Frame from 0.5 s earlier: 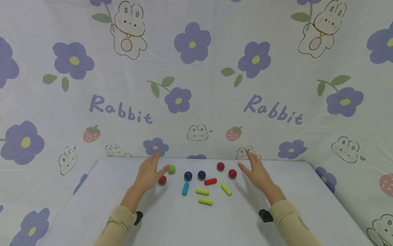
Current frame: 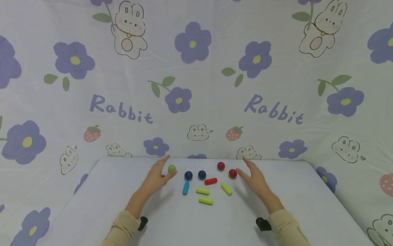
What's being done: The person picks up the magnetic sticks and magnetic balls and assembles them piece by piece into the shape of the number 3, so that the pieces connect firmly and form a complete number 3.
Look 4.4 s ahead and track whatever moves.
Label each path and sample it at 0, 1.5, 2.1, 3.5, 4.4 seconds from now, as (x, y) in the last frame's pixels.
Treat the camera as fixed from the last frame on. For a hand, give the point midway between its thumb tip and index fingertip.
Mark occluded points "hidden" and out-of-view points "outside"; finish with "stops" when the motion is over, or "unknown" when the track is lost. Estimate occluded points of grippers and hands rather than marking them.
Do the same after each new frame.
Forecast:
left hand: (178, 160) (194, 174) (201, 181) (205, 188) (205, 191)
right hand: (240, 160) (231, 175) (236, 168) stops

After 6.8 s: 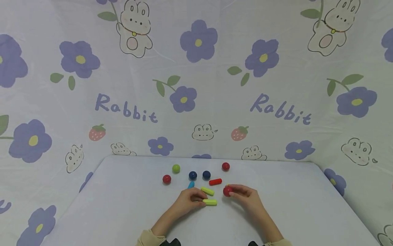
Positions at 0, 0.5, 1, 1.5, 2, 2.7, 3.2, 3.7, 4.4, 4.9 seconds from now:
red magnetic ball: (228, 191) (225, 198) (222, 199) stops
left hand: (209, 193) (209, 193) (209, 193) (209, 193) (210, 193) (208, 187) (196, 173) (179, 166) (174, 171) (174, 172)
right hand: (229, 182) (226, 188) (224, 189) (223, 191) stops

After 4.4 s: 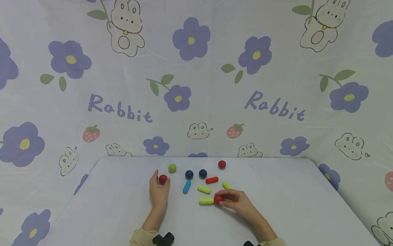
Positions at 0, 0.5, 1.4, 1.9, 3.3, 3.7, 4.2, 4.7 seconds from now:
red magnetic ball: (163, 179) (162, 179) (169, 178) (181, 180) (194, 197) stops
left hand: (170, 170) (171, 172) (176, 172) (187, 174) (200, 191) (201, 192) (203, 191) (209, 190)

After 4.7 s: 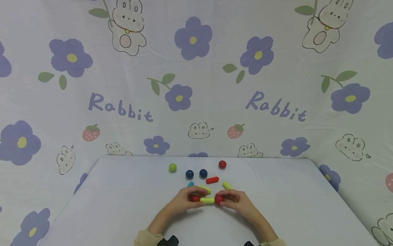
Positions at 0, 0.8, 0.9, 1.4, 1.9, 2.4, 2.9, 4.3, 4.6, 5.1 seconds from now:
yellow magnetic stick: (227, 186) (227, 186) (227, 186) (227, 186) (227, 186) (228, 187) (227, 186) (222, 187) stops
right hand: (220, 191) (220, 189) (220, 189) (222, 183) (229, 174) (228, 176) (227, 178) (225, 177) stops

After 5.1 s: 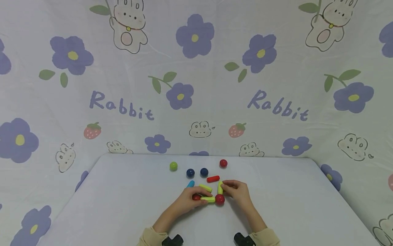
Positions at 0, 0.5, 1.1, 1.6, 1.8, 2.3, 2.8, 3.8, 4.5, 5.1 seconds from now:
red magnetic ball: (223, 163) (223, 163) (223, 163) (223, 163) (223, 163) (223, 163) (223, 163) (223, 166) (199, 162) (199, 162)
right hand: (223, 178) (223, 178) (223, 178) (222, 175) (223, 172) (227, 165) (227, 161) (224, 161) (224, 162) (208, 165)

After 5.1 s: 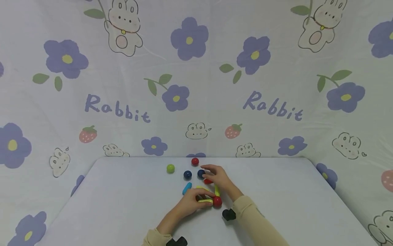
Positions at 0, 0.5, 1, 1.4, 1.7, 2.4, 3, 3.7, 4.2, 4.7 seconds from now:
dark blue magnetic ball: (201, 174) (202, 174) (208, 170) (217, 170) (219, 173) (214, 173) (217, 176) stops
right hand: (205, 166) (205, 167) (211, 164) (219, 164) (222, 167) (217, 167) (219, 170) (219, 172) stops

